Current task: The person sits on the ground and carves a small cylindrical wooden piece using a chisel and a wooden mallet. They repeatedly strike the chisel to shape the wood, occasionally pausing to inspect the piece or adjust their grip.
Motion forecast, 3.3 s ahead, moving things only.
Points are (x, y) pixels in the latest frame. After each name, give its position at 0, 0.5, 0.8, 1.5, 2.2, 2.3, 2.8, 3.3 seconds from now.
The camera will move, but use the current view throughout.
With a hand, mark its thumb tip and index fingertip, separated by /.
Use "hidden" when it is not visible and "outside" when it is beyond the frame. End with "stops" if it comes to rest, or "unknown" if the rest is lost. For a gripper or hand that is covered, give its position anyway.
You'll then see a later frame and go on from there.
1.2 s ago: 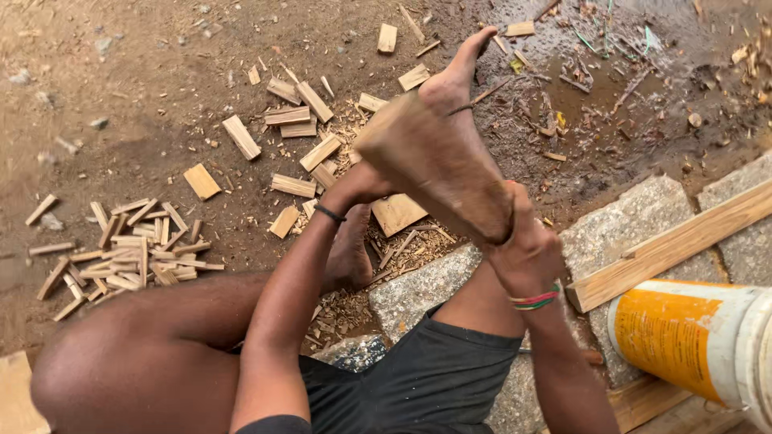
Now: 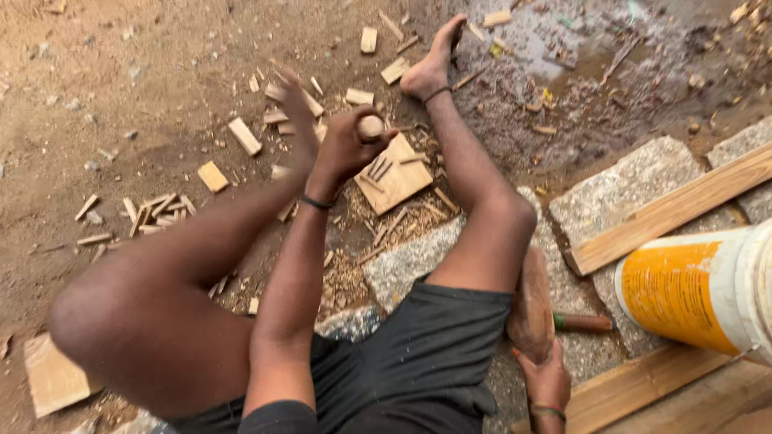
wooden mallet: (532, 307) (551, 300) stops
chisel with wooden handle: (370, 129) (359, 182) (352, 211) (342, 257) stops
small carved wooden peg: (413, 159) (413, 159) (413, 159) (396, 156) (348, 209) (337, 211) (330, 210) (331, 213)
left hand: (393, 130)/(381, 121) (367, 235)/(362, 246) (367, 268)/(376, 256) (361, 218)/(359, 205) (350, 214)/(354, 213) (339, 213)/(342, 212) (334, 216)/(332, 216) (338, 218)/(336, 208)
right hand: (516, 350)/(551, 337) (557, 267)/(578, 252) (423, 177)/(425, 163) (397, 163)/(396, 153) (371, 197)/(372, 177) (384, 177)/(385, 161) (385, 193)/(383, 178) (391, 187)/(401, 184)

